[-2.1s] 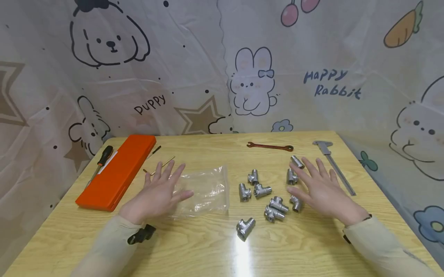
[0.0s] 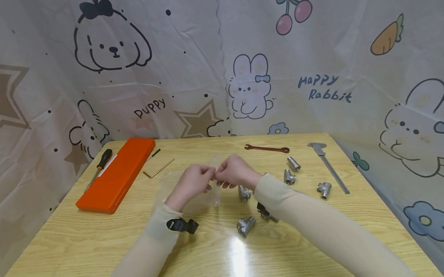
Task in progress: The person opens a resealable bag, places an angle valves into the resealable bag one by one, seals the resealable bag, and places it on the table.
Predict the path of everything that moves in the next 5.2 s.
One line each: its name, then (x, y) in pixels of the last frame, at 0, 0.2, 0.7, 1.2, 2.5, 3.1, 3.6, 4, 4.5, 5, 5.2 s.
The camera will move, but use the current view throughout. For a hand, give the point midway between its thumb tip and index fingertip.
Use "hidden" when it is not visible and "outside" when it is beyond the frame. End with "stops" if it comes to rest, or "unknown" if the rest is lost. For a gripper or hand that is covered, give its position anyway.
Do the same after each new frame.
clear resealable plastic bag: (198, 190) (200, 188) (208, 177) (213, 178) (216, 181) (215, 177) (214, 180) (213, 174) (213, 172) (207, 179) (204, 182)
left hand: (216, 170) (215, 168) (213, 164) (217, 166) (220, 172) (212, 168) (216, 165) (198, 160) (204, 170) (194, 163) (191, 164)
right hand: (216, 179) (213, 177) (214, 173) (218, 173) (221, 177) (225, 172) (219, 172) (233, 171) stops

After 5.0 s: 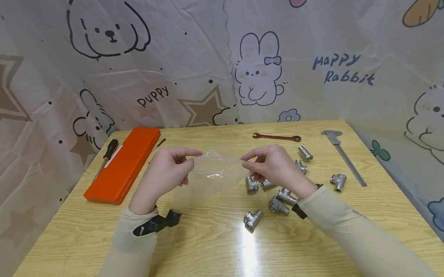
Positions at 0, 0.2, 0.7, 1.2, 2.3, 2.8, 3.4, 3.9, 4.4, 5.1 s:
clear resealable plastic bag: (211, 175) (209, 178) (211, 180) (227, 181) (228, 181) (227, 190) (229, 192) (225, 190) (223, 192) (223, 197)
left hand: (197, 158) (195, 159) (203, 159) (223, 178) (223, 168) (232, 182) (233, 178) (230, 176) (224, 184) (224, 188)
right hand: (241, 164) (240, 165) (240, 164) (243, 164) (244, 170) (243, 173) (243, 173) (247, 177) (248, 180) (260, 202)

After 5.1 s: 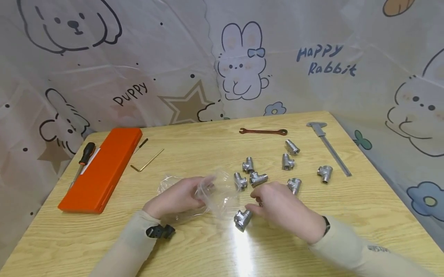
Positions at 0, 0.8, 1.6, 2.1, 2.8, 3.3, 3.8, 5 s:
chrome angle valve: (243, 219) (240, 221) (246, 224) (239, 188) (211, 195) (211, 199) stops
right hand: (249, 202) (243, 225) (249, 228) (239, 189) (212, 197) (212, 197) (226, 189) (267, 202)

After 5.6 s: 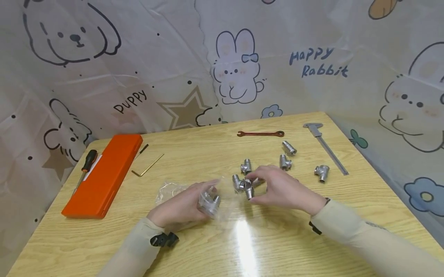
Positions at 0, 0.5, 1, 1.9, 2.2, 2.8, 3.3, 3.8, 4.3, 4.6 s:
chrome angle valve: (248, 189) (219, 194) (214, 196) (214, 199) (214, 198) (213, 198) (211, 198) (210, 199) hidden hidden
chrome angle valve: (246, 166) (246, 166) (246, 166) (246, 166) (246, 166) (246, 166) (243, 161) (226, 184) (209, 195) (205, 199)
right hand: (247, 189) (221, 197) (211, 202) (259, 165) (250, 160) (244, 166) (242, 161) (227, 182) (210, 196) (204, 200)

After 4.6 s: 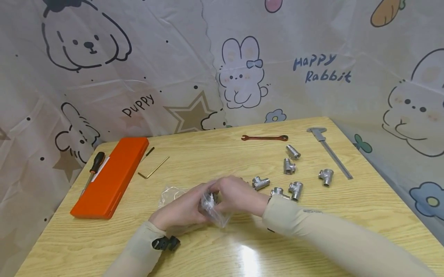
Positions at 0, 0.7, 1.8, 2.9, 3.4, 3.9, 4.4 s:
chrome angle valve: (211, 200) (222, 208) (222, 208) (220, 210) (221, 209) stops
chrome angle valve: (243, 186) (243, 186) (241, 184) (230, 199) (210, 202) stops
right hand: (209, 202) (235, 179) (239, 186) (228, 205) (210, 205) (264, 178) (266, 184)

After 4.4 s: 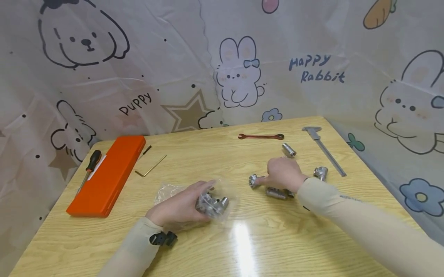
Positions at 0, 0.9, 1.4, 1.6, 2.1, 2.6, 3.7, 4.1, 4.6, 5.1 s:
chrome angle valve: (255, 181) (243, 173) (232, 192) (222, 196) (204, 196) (207, 197) (220, 205) stops
chrome angle valve: (276, 193) (276, 193) (276, 193) (276, 193) (276, 193) (276, 193) (276, 193) (276, 191) (270, 190) (237, 189)
right hand: (263, 181) (244, 172) (234, 193) (223, 200) (204, 199) (212, 205) (278, 183) (272, 190) (267, 190) (235, 190)

